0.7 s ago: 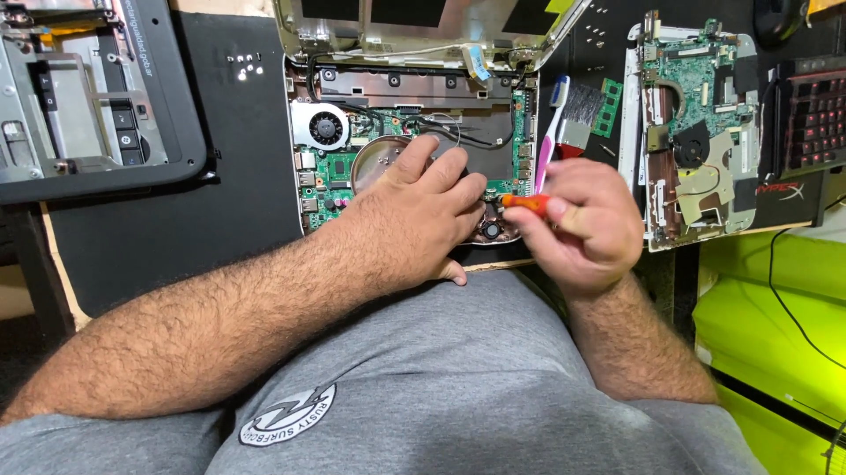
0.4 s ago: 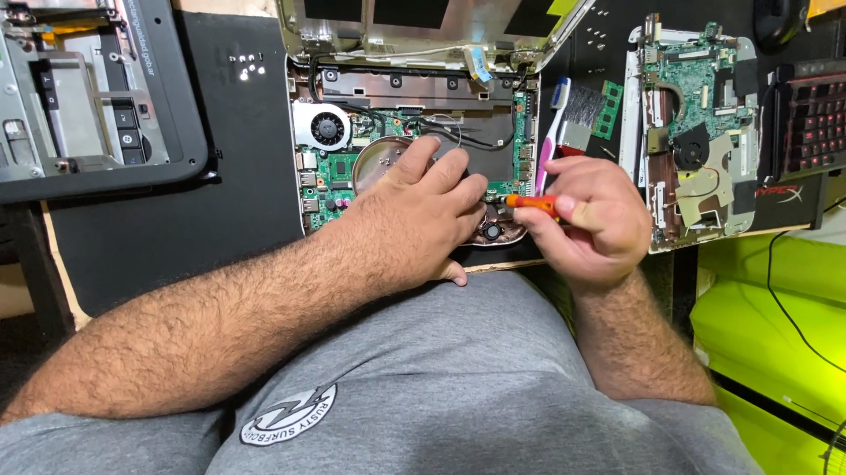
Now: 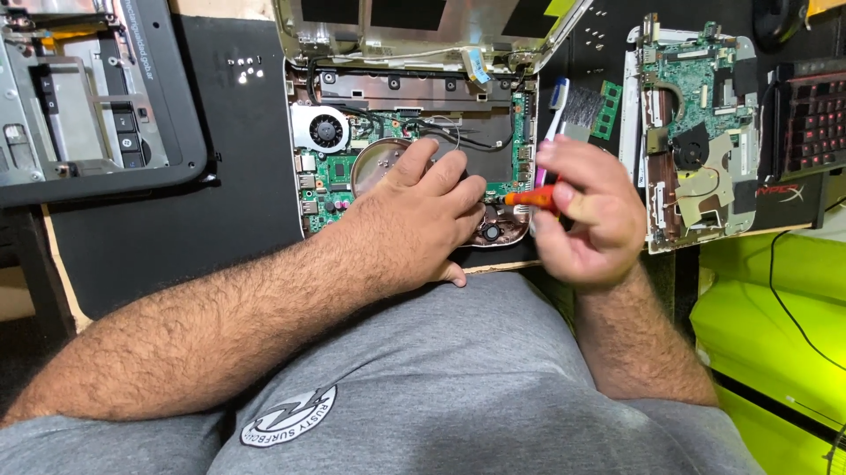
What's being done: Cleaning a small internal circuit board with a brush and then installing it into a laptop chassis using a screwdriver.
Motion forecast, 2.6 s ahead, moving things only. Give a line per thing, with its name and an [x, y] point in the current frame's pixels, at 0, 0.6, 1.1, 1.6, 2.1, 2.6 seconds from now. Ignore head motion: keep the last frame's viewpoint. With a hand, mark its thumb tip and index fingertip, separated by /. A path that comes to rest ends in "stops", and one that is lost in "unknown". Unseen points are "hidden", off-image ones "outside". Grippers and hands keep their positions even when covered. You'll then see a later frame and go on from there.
orange-handled screwdriver: [531, 198] [528, 207] [526, 199] [522, 199] [523, 202] [580, 210]
left hand: [461, 289]/[472, 209] [460, 291]/[469, 211] [462, 292]/[470, 207] [461, 291]/[470, 206] [457, 286]/[471, 209] [435, 255]/[476, 201]
right hand: [538, 210]/[554, 201] [540, 225]/[543, 217] [513, 207]/[555, 212] [514, 203]/[543, 198] [509, 209]/[541, 201] [575, 221]/[606, 216]

